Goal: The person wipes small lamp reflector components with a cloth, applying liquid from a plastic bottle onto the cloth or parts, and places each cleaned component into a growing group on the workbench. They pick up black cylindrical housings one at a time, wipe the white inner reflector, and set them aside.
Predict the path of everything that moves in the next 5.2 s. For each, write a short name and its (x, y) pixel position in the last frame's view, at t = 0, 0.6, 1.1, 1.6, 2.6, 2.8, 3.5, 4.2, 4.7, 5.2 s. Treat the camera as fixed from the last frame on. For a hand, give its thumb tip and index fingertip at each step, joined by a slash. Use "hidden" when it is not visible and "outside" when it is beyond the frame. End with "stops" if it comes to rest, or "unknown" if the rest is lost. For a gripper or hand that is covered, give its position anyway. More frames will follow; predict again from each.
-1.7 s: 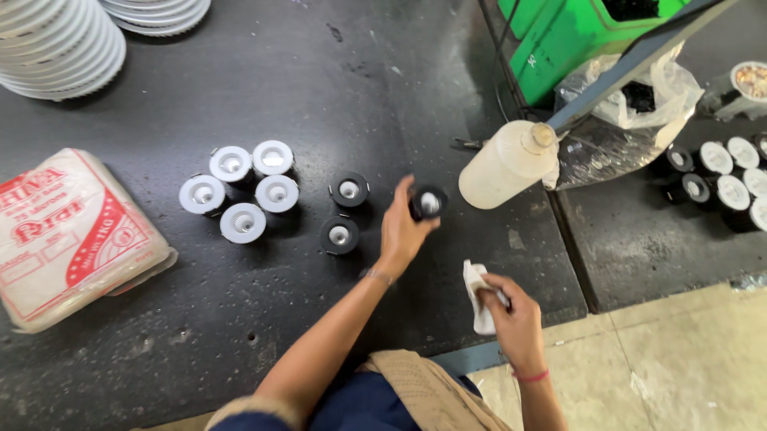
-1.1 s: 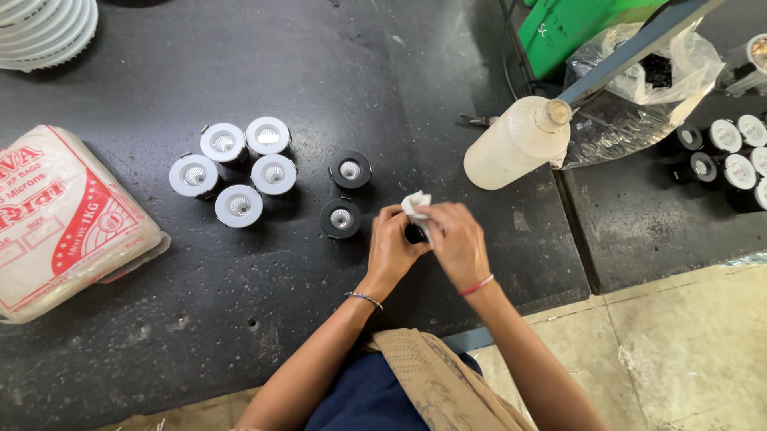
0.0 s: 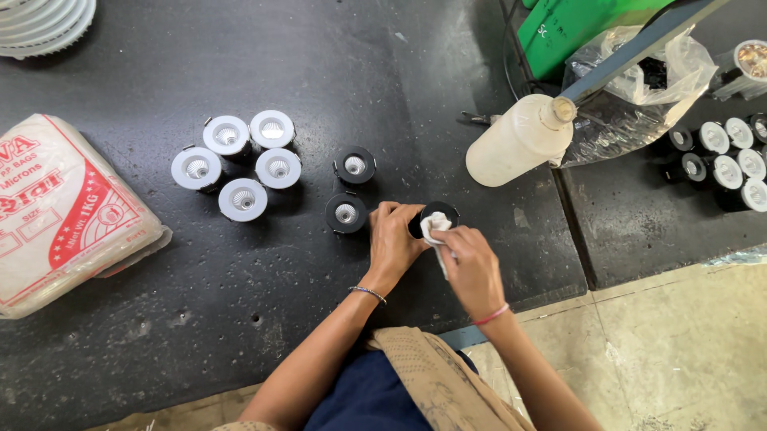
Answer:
white wiping cloth: (436, 230) (448, 216) (435, 231) (441, 210) (437, 221) (463, 237) (463, 283) (486, 300) (516, 317) (575, 353)
black cylindrical lamp housing: (435, 221) (432, 221) (434, 221) (426, 224) (428, 221) (428, 214) (402, 207) (449, 128) (458, 128) (458, 128)
black cylindrical lamp housing: (355, 165) (355, 165) (355, 165) (355, 165) (355, 165) (355, 165) (355, 165) (417, 97) (424, 97) (424, 97)
black cylindrical lamp housing: (345, 214) (345, 214) (345, 214) (345, 214) (345, 214) (345, 214) (345, 214) (418, 130) stops
left hand: (433, 238)/(426, 212) (435, 244)/(425, 212) (433, 241)/(426, 213) (433, 244)/(423, 214) (437, 239)/(425, 211) (430, 234)/(412, 201) (398, 228)/(350, 174) (435, 152)/(411, 79) (489, 213)/(486, 186) (665, 218)/(676, 164)
right hand: (444, 244)/(437, 233) (459, 227)/(449, 215) (447, 244)/(441, 231) (449, 224)/(443, 212) (447, 222)/(440, 214) (458, 231)/(453, 219) (465, 274)/(460, 263) (488, 292)/(482, 282) (524, 312)/(520, 299) (581, 349)/(573, 339)

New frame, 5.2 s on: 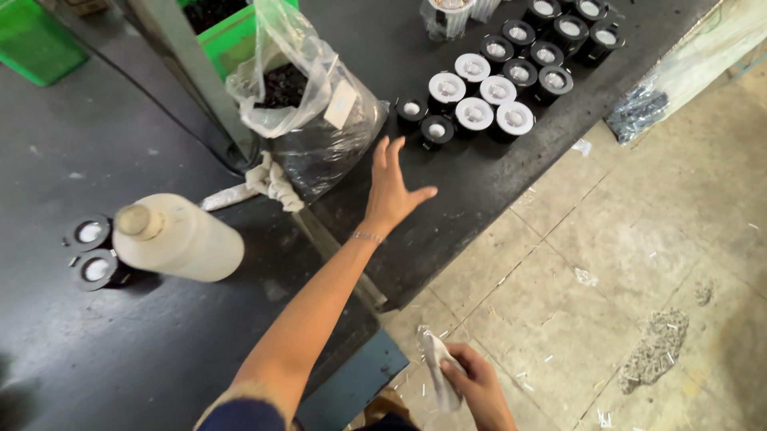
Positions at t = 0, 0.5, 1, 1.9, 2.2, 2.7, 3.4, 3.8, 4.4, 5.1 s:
white wiping cloth: (440, 369) (491, 365) (488, 330) (119, 206) (134, 198) (211, 160) (209, 156) (197, 151) (308, 277) (153, 338)
black cylindrical lamp housing: (411, 111) (404, 111) (403, 190) (77, 378) stops
black cylindrical lamp housing: (436, 132) (440, 127) (424, 218) (131, 384) (131, 384) (131, 384) (131, 384) (131, 384) (172, 349) (172, 356)
white plastic bottle: (177, 238) (177, 238) (177, 238) (160, 250) (164, 247) (212, 225) (203, 227) (174, 238) stops
left hand: (434, 190)/(403, 138) (448, 148)/(432, 115) (425, 249)/(418, 203) (126, 404)/(43, 377) outside outside (114, 412)/(57, 397) (178, 398)/(128, 380) (208, 358)/(166, 323) (213, 350)/(184, 333)
right hand: (441, 363)/(437, 352) (489, 354)/(486, 342) (482, 316)/(479, 302) (127, 209)/(118, 197) (140, 212)/(147, 189) (213, 170)/(240, 163) (203, 167)/(235, 160) (200, 149)/(222, 142) (315, 279)/(305, 269) (164, 337)/(159, 327)

